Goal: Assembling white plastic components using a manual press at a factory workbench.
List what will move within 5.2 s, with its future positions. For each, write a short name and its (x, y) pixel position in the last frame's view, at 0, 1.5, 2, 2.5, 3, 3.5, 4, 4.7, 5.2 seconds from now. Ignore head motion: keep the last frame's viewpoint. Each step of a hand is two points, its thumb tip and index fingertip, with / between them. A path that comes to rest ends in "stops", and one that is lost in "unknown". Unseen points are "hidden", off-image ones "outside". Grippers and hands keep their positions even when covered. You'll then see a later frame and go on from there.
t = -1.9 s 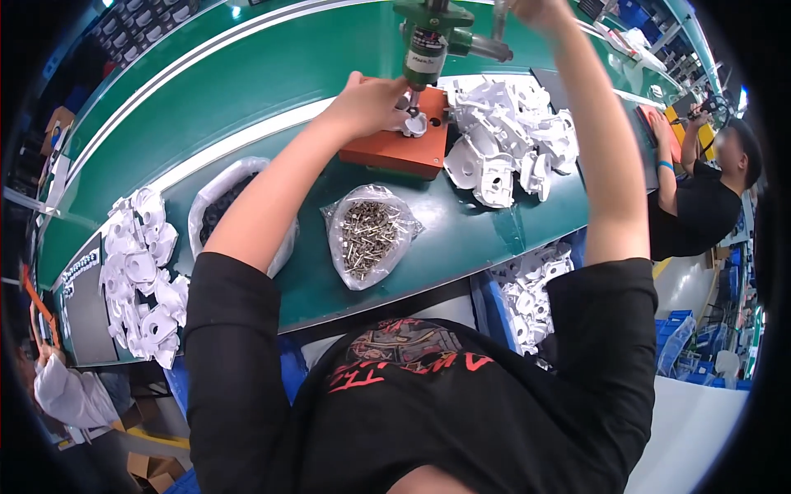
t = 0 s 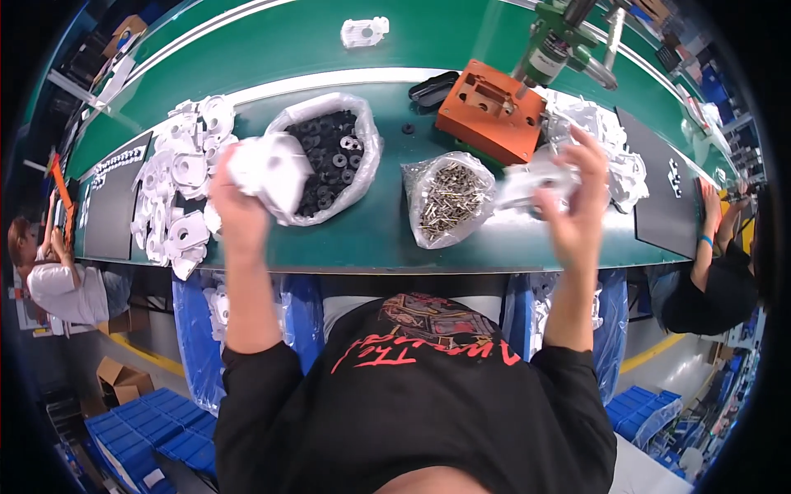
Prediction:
white plastic housing half: (269, 170) (453, 145) (497, 89) (496, 99) stops
white plastic cover half: (535, 186) (486, 155) (504, 97) (500, 105) stops
small metal pin: hidden hidden hidden hidden hidden (446, 181) (457, 182) (455, 182) (503, 197)
left hand: (251, 158)/(257, 144) (443, 166)/(429, 156) (486, 97)/(491, 93) (481, 112)/(494, 98) (272, 168)/(270, 149) (338, 149)/(340, 131) (338, 163)/(342, 144) (339, 158)/(343, 148) (337, 147)/(336, 141)
right hand: (546, 184)/(572, 145) (455, 199)/(504, 107) (445, 206)/(447, 186) (446, 204)/(447, 190) (458, 201)/(456, 191) (458, 186)/(455, 180) (471, 184)/(467, 178) (467, 191)/(464, 175) (511, 204)/(516, 185)

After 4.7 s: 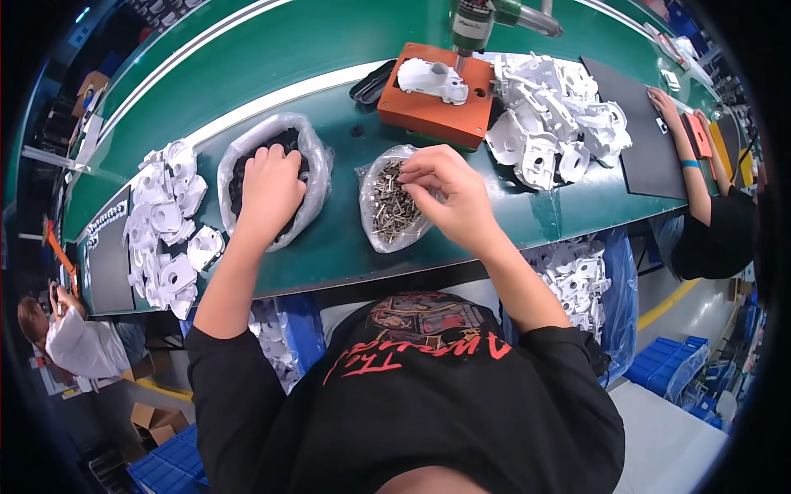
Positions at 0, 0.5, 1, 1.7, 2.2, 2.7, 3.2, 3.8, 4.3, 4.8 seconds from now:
metal press lever: (546, 7) (546, 7) (546, 7) (546, 7) (546, 7) (546, 7) (546, 7) outside (506, 27) (576, 2)
white plastic housing half: (431, 78) (431, 78) (431, 78) (431, 78) (431, 78) (431, 78) (431, 78) (431, 78) (431, 78) (452, 78)
white plastic cover half: (431, 84) (431, 84) (431, 84) (431, 84) (431, 84) (431, 84) (431, 84) (431, 84) (431, 84) (455, 87)
black washer: hidden hidden (345, 86) (452, 82) (455, 84) (455, 84) (455, 84) (455, 84) (455, 84) (469, 83)
small metal pin: (400, 179) (453, 183) (467, 178) (476, 169) (467, 85) (464, 79) (461, 81) hidden hidden hidden
left hand: (292, 178)/(294, 168) (289, 168)/(286, 163) (346, 85)/(339, 87) (451, 73)/(447, 67) (451, 104)/(440, 69) (450, 133)/(444, 88) (453, 132)/(446, 87) (447, 133)/(446, 93) (450, 135)/(449, 96) (456, 100)/(433, 68)
right hand: (415, 185)/(407, 169) (464, 188)/(465, 168) (476, 184)/(478, 165) (487, 170)/(485, 159) (473, 86)/(474, 83) (464, 75)/(470, 73) (473, 90)/(465, 79) outside (600, 131)/(573, 108) unknown

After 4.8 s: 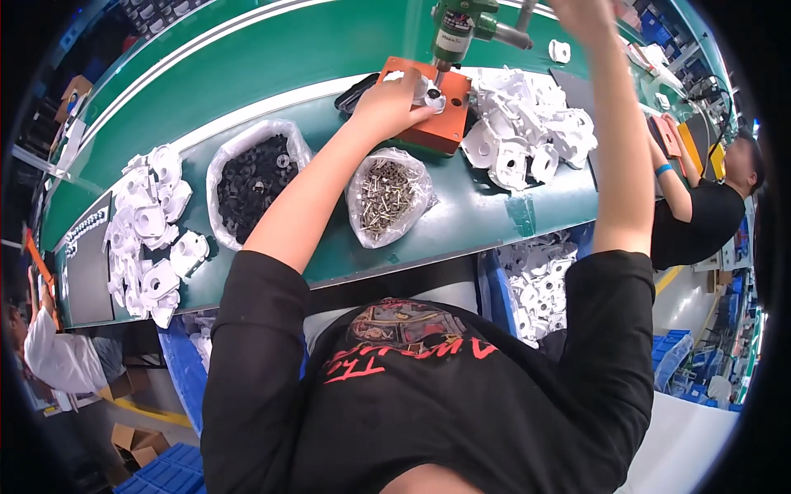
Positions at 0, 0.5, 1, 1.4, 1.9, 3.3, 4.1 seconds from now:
metal press lever: (526, 12) (491, 5) stops
white plastic housing half: (418, 90) (407, 89) (344, 98) (263, 79) (353, 54) stops
white plastic cover half: (421, 98) (409, 96) (346, 106) (266, 86) (355, 59) stops
white plastic housing half: (188, 253) (188, 253) (188, 253) (188, 253) (188, 259) (382, 208) (351, 90)
white plastic cover half: (544, 162) (544, 162) (538, 155) (544, 180) (533, 185) (401, 213) (358, 96)
left hand: (422, 110)/(401, 82) (407, 89)/(401, 63) (355, 93)/(352, 80) (280, 74)/(250, 59) (178, 258)/(173, 239) (370, 204)/(372, 187) (342, 121)/(333, 115)
right hand: outside (556, 139)/(559, 128) (532, 166)/(542, 163) (558, 186)/(551, 187) (552, 209)/(554, 184) (396, 255)/(414, 178) (385, 215)/(387, 172)

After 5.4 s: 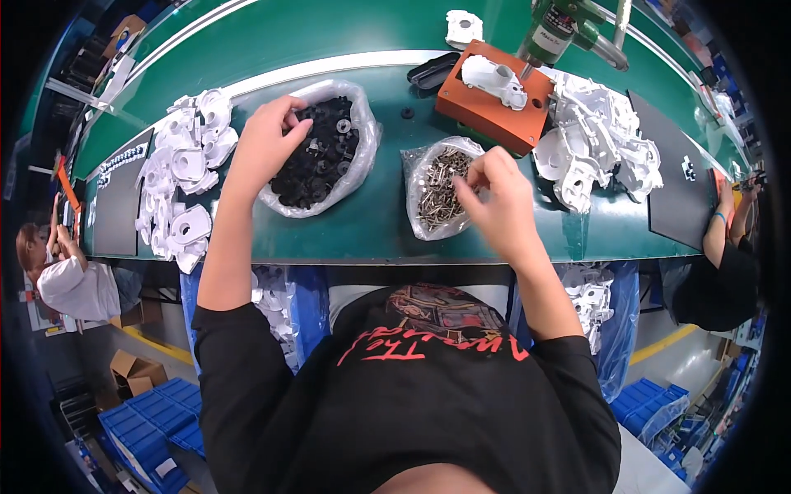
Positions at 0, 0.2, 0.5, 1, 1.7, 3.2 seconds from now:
black washer: hidden hidden hidden hidden (474, 51) (501, 85)
small metal pin: (457, 178) (473, 165) (500, 181) (499, 180) (519, 194) (536, 121)
left hand: (307, 122)/(302, 105) (323, 133)/(319, 116) (326, 135)/(322, 119) (323, 129)/(310, 125) (472, 51)/(459, 47) (489, 120)/(494, 82)
right hand: (459, 178)/(477, 180) (474, 167)/(494, 173) (498, 183)/(509, 178) (502, 184)/(504, 176) (524, 196)/(527, 189) (539, 124)/(541, 122)

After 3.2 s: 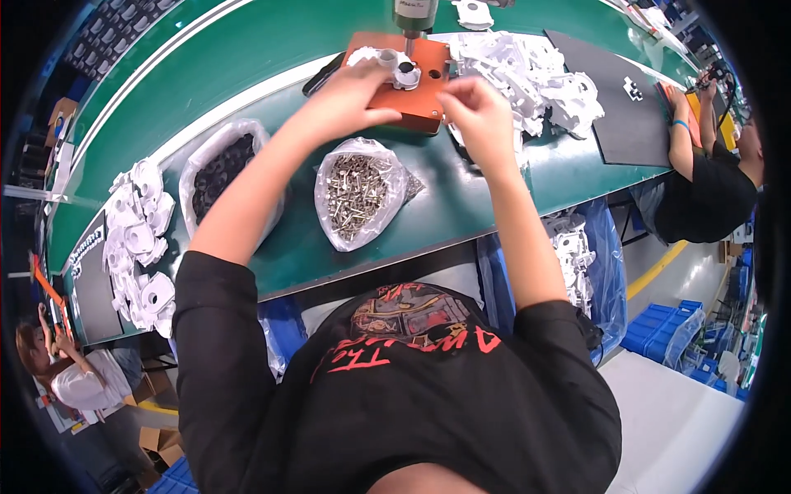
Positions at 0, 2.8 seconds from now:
left hand: (392, 109)/(389, 69) (379, 120)/(378, 84)
right hand: (441, 96)/(444, 93) (466, 204)/(488, 170)

